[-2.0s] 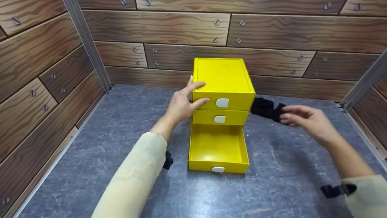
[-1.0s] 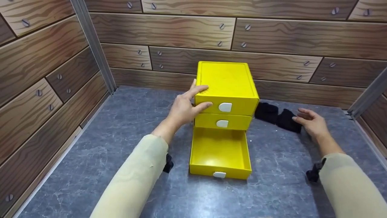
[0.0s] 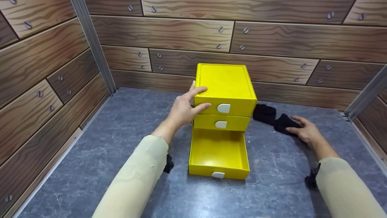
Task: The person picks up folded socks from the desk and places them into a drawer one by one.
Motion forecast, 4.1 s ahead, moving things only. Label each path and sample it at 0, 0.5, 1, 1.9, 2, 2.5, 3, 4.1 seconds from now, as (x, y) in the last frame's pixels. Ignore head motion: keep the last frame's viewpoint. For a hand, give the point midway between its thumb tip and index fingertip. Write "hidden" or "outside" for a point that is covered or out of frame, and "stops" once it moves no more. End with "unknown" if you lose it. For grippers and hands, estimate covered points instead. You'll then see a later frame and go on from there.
folded black sock: (287, 125) (287, 130) (287, 130) (260, 138) (255, 140) (228, 145) (213, 145) (204, 156)
right hand: (292, 124) (293, 128) (292, 129) (268, 140) (262, 142) (236, 147) (221, 148) (212, 159)

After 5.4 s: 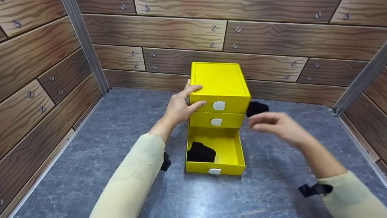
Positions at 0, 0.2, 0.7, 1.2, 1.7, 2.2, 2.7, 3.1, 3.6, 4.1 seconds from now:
folded black sock: (258, 110) (258, 110) (258, 110) (258, 110) (257, 110) (257, 112) (257, 116) (257, 121) (259, 123) (258, 131)
right hand: (255, 127) (267, 112) (269, 107) (266, 110) (262, 113) (262, 117) (262, 121) (263, 123) (265, 126) (265, 132)

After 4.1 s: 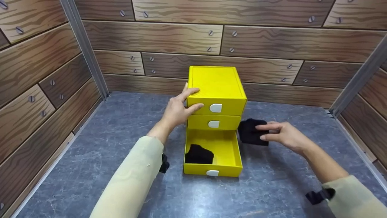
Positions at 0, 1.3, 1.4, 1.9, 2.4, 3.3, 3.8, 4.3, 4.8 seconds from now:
folded black sock: (253, 132) (221, 154) (221, 154) (224, 152) (224, 152) (224, 152) hidden hidden hidden
yellow plastic drawer with white handle: (213, 154) (213, 154) (213, 154) (213, 154) (213, 154) (212, 145) (212, 140) (212, 137) (211, 135)
right hand: (262, 134) (229, 157) (230, 158) (234, 152) (226, 177) (218, 163) (217, 152) (217, 145) (216, 142)

